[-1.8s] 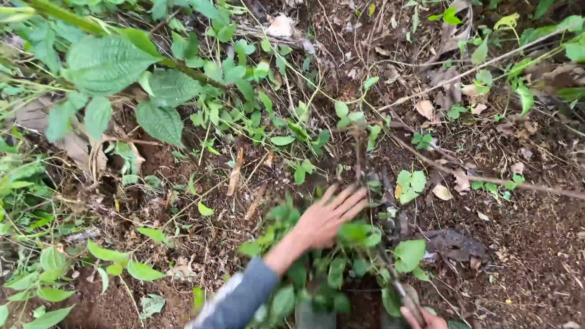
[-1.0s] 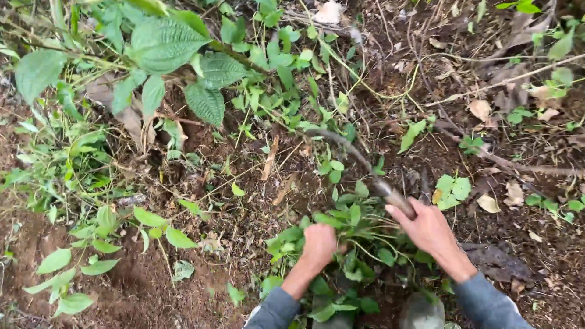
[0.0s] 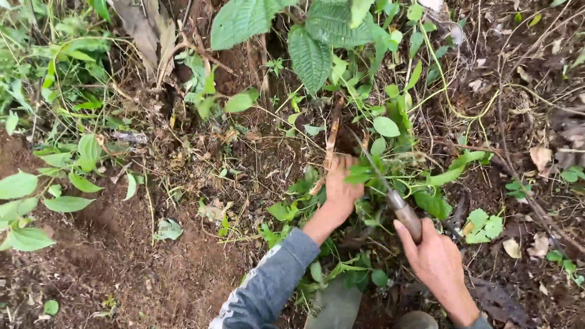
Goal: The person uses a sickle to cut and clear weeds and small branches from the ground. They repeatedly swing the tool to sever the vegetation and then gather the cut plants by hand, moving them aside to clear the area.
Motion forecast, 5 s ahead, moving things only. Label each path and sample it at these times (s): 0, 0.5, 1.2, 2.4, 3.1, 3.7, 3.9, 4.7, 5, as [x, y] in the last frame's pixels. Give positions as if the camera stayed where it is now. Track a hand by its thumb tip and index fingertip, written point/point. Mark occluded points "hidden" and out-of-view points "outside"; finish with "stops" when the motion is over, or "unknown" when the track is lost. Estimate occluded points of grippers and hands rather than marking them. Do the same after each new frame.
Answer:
curved sickle with wooden handle: [384, 183] [393, 196] [452, 253] [465, 312] [479, 313] [529, 312] [576, 242] [454, 255] [509, 279]
bunch of leafy green weeds: [352, 215] [343, 216] [354, 236] [355, 264] [372, 235] [380, 262] [381, 259] [378, 256] [385, 253]
left hand: [356, 174]/[356, 175] [347, 187]/[345, 191] [364, 230]/[377, 221] [396, 293]/[387, 233] [369, 222]/[379, 208] [385, 270]/[410, 263] [396, 265]/[412, 258] [390, 242]/[421, 234] [401, 238]/[427, 218]
right hand: [398, 232]/[416, 237] [410, 245]/[427, 251] [450, 302]/[461, 308] outside outside outside [530, 289]/[507, 298] [464, 303]/[460, 314] [481, 321]/[477, 325]

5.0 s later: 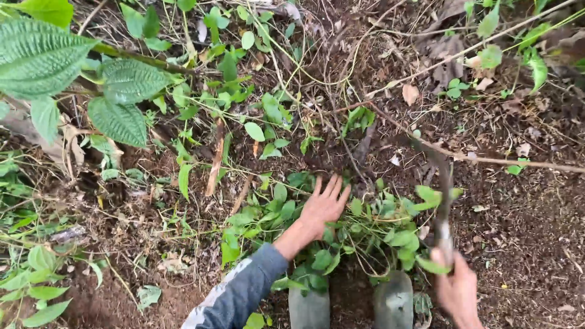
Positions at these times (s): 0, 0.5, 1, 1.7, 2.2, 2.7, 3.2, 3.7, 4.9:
curved sickle with wooden handle: [443, 206] [421, 260] [377, 229] [345, 227] [407, 197] [432, 258] [391, 234] [411, 287] [409, 289]
bunch of leafy green weeds: [324, 233] [303, 256] [294, 255] [269, 240] [274, 246] [305, 229] [315, 229] [317, 240] [322, 237]
left hand: [334, 212]/[349, 184] [307, 237]/[315, 227] [302, 278]/[279, 235] [248, 241]/[270, 217] [278, 242]/[252, 258] [320, 219]/[284, 220] [328, 205]/[312, 215] [333, 238]/[315, 230] [351, 225]/[322, 217]
right hand: [431, 256]/[433, 260] [425, 294]/[425, 286] [404, 279]/[405, 264] [379, 263]/[379, 253] [405, 253]/[414, 249] [439, 291]/[454, 279] [398, 269]/[403, 261] [385, 267]/[389, 271] [404, 302]/[392, 308]

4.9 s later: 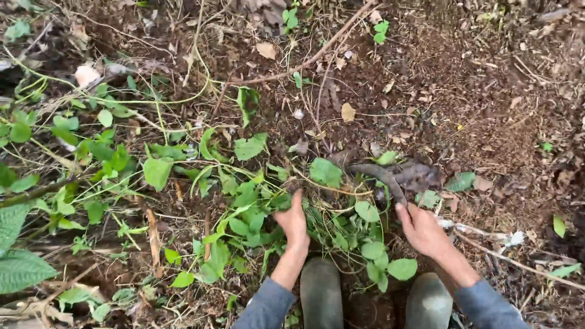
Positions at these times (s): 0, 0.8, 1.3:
curved sickle with wooden handle: [399, 195] [415, 158] [411, 206]
bunch of leafy green weeds: [292, 215] [312, 210] [322, 212]
left hand: [302, 187]/[284, 199] [333, 215]/[329, 235] [352, 207]/[346, 224]
right hand: [402, 207]/[400, 220] [413, 168]/[425, 180] [400, 214]/[403, 229]

